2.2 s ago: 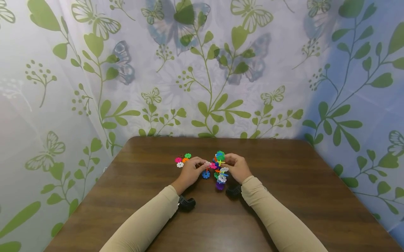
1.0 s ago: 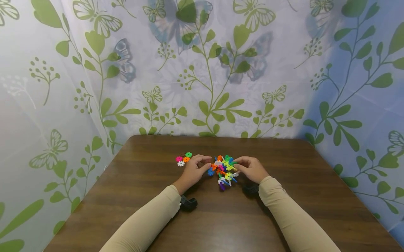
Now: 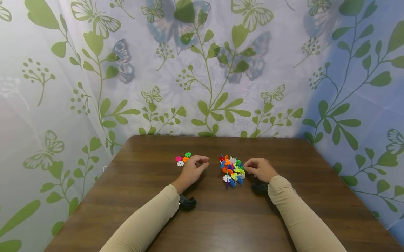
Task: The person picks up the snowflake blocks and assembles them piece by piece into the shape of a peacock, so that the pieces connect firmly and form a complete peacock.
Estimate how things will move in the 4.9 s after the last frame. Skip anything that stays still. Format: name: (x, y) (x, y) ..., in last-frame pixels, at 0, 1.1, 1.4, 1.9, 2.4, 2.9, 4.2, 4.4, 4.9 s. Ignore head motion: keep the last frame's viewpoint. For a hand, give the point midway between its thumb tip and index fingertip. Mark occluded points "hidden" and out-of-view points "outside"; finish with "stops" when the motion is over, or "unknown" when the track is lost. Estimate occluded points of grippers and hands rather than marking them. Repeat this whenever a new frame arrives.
white snowflake block: (181, 163) (181, 163) (181, 163) (184, 166) (197, 167) (199, 165) (201, 166) stops
orange snowflake block: (186, 159) (186, 159) (186, 159) (186, 159) (187, 161) (189, 162) (196, 166) stops
left hand: (211, 162) (176, 157) (181, 160) (185, 166) (198, 164) (192, 165) (200, 167) (200, 166) (186, 159)
right hand: (248, 169) (256, 157) (230, 153) (196, 167) (200, 169) (202, 165) stops

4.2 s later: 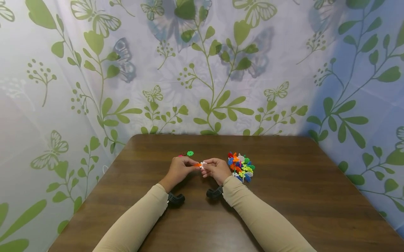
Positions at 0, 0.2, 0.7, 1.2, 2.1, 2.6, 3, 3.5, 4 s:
pink snowflake block: (181, 155) (181, 156) (181, 158) (185, 163) (198, 169) stops
left hand: (202, 167) (202, 166) (188, 158) (188, 165) (201, 171) stops

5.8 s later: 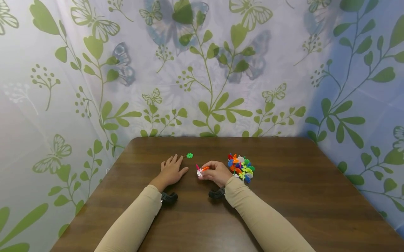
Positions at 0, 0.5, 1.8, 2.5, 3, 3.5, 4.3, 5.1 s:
white snowflake block: (200, 172) (200, 173) (202, 165) (201, 167) (200, 165) (203, 163) (203, 163) (187, 150)
orange snowflake block: (205, 168) (205, 169) (209, 163) (208, 164) (206, 165) (209, 163) (209, 164) (191, 152)
pink snowflake block: (198, 167) (197, 168) (203, 160) (201, 160) (201, 159) (204, 157) (205, 157) (190, 146)
brown snowflake block: hidden hidden (197, 166) (196, 166) (196, 164) (196, 163) (198, 164) (182, 150)
left hand: (188, 163) (189, 160) (199, 168) (200, 168) (200, 165) (199, 164) (203, 165) (184, 150)
right hand: (204, 172) (204, 172) (207, 164) (205, 166) (205, 166) (207, 164) (207, 164) (197, 166)

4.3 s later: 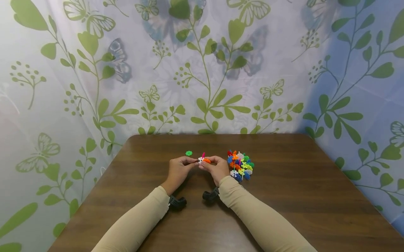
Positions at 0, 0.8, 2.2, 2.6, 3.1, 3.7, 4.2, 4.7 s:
white snowflake block: (201, 160) (185, 148) (192, 160) stops
orange snowflake block: (207, 161) (189, 150) (193, 166) stops
pink snowflake block: (203, 155) (188, 144) hidden hidden hidden (195, 162) hidden hidden
green snowflake block: (189, 153) (189, 153) (199, 159) (198, 158) (199, 157) (204, 166) hidden hidden
brown snowflake block: (196, 162) (180, 148) (190, 155) stops
left hand: (201, 162) (182, 148) (192, 155) stops
right hand: (205, 162) (195, 163) (203, 157) (203, 155) (203, 154) (207, 161) (195, 162) (196, 164)

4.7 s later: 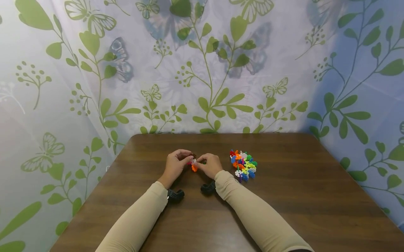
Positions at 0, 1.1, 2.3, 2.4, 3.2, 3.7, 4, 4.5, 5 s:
right hand: (198, 163) (198, 161) (206, 160) (205, 157) (203, 157) (203, 158) (203, 158) (206, 158) (216, 176)

